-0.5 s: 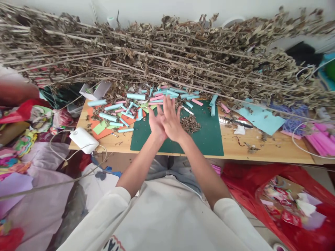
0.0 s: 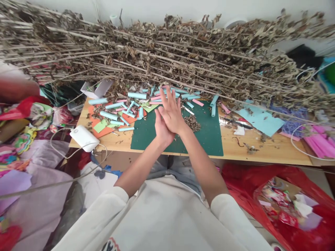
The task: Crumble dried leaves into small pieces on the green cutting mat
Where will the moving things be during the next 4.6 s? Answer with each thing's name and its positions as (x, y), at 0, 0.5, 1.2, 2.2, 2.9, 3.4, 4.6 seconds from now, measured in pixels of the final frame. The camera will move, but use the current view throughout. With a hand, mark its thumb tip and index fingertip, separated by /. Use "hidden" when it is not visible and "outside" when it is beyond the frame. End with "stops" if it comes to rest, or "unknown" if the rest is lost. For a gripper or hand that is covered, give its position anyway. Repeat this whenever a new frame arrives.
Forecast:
left hand: (157, 106)/(173, 98) (156, 105)/(169, 97) (155, 105)/(171, 100) (166, 124)/(168, 123) (166, 128)/(166, 126) (164, 124)/(164, 124) (161, 126)/(162, 126)
right hand: (157, 112)/(158, 92) (152, 113)/(150, 95) (164, 124)/(160, 121) (168, 126)/(168, 123) (167, 129)/(166, 127) (166, 127)/(166, 123) (170, 127)/(169, 127)

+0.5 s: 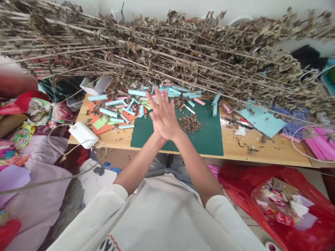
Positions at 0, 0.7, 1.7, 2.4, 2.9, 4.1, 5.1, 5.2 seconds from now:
left hand: (157, 103)/(170, 95) (155, 103)/(172, 99) (167, 123)/(168, 121) (167, 126)/(167, 124) (164, 123)/(165, 123) (161, 124)/(162, 125) stops
right hand: (152, 112)/(151, 93) (164, 122)/(161, 119) (169, 125)/(169, 122) (167, 127)/(167, 125) (167, 126)/(167, 121) (170, 126)/(170, 125) (168, 125)/(167, 124) (168, 124)/(168, 123)

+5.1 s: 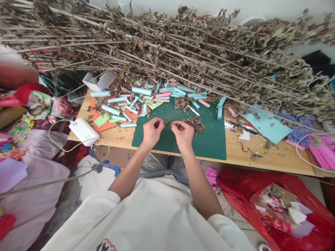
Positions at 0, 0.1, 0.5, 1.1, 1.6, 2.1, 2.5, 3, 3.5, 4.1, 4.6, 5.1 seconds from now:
left hand: (163, 122)/(165, 124) (164, 122)/(165, 124) (168, 125)/(170, 124) (166, 128)/(169, 124) (169, 126)/(171, 122) (168, 123)/(167, 122) (168, 122)/(167, 121) (169, 125)/(168, 122) (169, 127)/(168, 124) (165, 126)/(170, 125) (157, 128)/(167, 120) (159, 124)/(164, 120)
right hand: (172, 125)/(171, 124) (172, 124)/(171, 123) (170, 125)/(170, 124) (173, 125)/(171, 124) (171, 126)/(171, 125) (171, 125)/(170, 120) (170, 125)/(169, 123) (169, 125)/(168, 122) (168, 126)/(168, 125) (171, 128)/(168, 123) (176, 124)/(172, 122) (175, 121)/(166, 117)

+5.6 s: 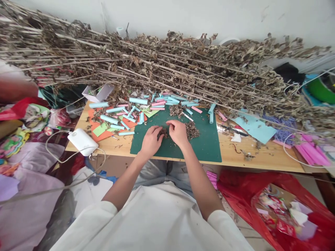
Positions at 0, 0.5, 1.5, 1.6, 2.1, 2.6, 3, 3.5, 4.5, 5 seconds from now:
clump of dried leaves: (192, 130) (192, 130) (192, 130) (192, 130) (192, 130) (192, 130) (186, 131) (185, 131) (183, 132) (172, 135)
left hand: (163, 134)/(164, 128) (162, 132)/(164, 129) (166, 130)/(165, 126) (166, 130)/(165, 128) (160, 130)/(165, 128) (158, 131)/(162, 127) (158, 132)/(160, 124) (157, 138)/(159, 128) (175, 124)/(184, 124) (172, 124)/(179, 122)
right hand: (173, 126)/(165, 124) (168, 130)/(166, 128) (168, 129)/(166, 126) (168, 130)/(166, 126) (171, 129)/(166, 127) (172, 129)/(166, 124) (192, 126)/(189, 122) (189, 129)/(184, 128) (187, 131)/(185, 127) (179, 124)/(175, 116)

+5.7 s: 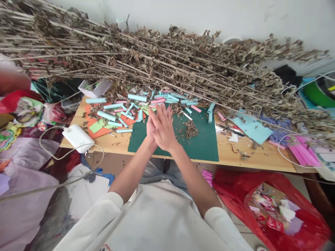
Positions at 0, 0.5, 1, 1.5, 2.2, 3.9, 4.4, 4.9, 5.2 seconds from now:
left hand: (164, 112)/(173, 105) (158, 112)/(169, 105) (162, 115)/(171, 107) (162, 115)/(165, 106) (152, 108)/(163, 100) (150, 108)/(156, 102) unknown
right hand: (150, 124)/(150, 106) (159, 123)/(162, 104) (158, 121)/(160, 100) (155, 124)/(155, 107) (159, 122)/(161, 100) (147, 126)/(158, 100) (143, 125)/(154, 98) (150, 125)/(160, 99) (196, 117)/(185, 95)

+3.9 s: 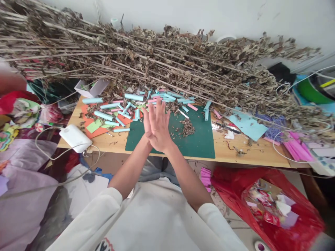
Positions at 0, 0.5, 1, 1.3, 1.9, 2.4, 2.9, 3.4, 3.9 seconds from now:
clump of dried leaves: hidden hidden hidden (163, 128) (158, 127) (143, 125) (146, 121) (159, 126) (160, 129)
right hand: (143, 125)/(153, 99) (139, 123)/(149, 97) (146, 124)/(156, 98) (191, 114)/(180, 93) (174, 127)/(172, 119) (179, 131)/(177, 128) (178, 144)/(176, 142) (177, 133)/(174, 131) (163, 131)/(160, 129)

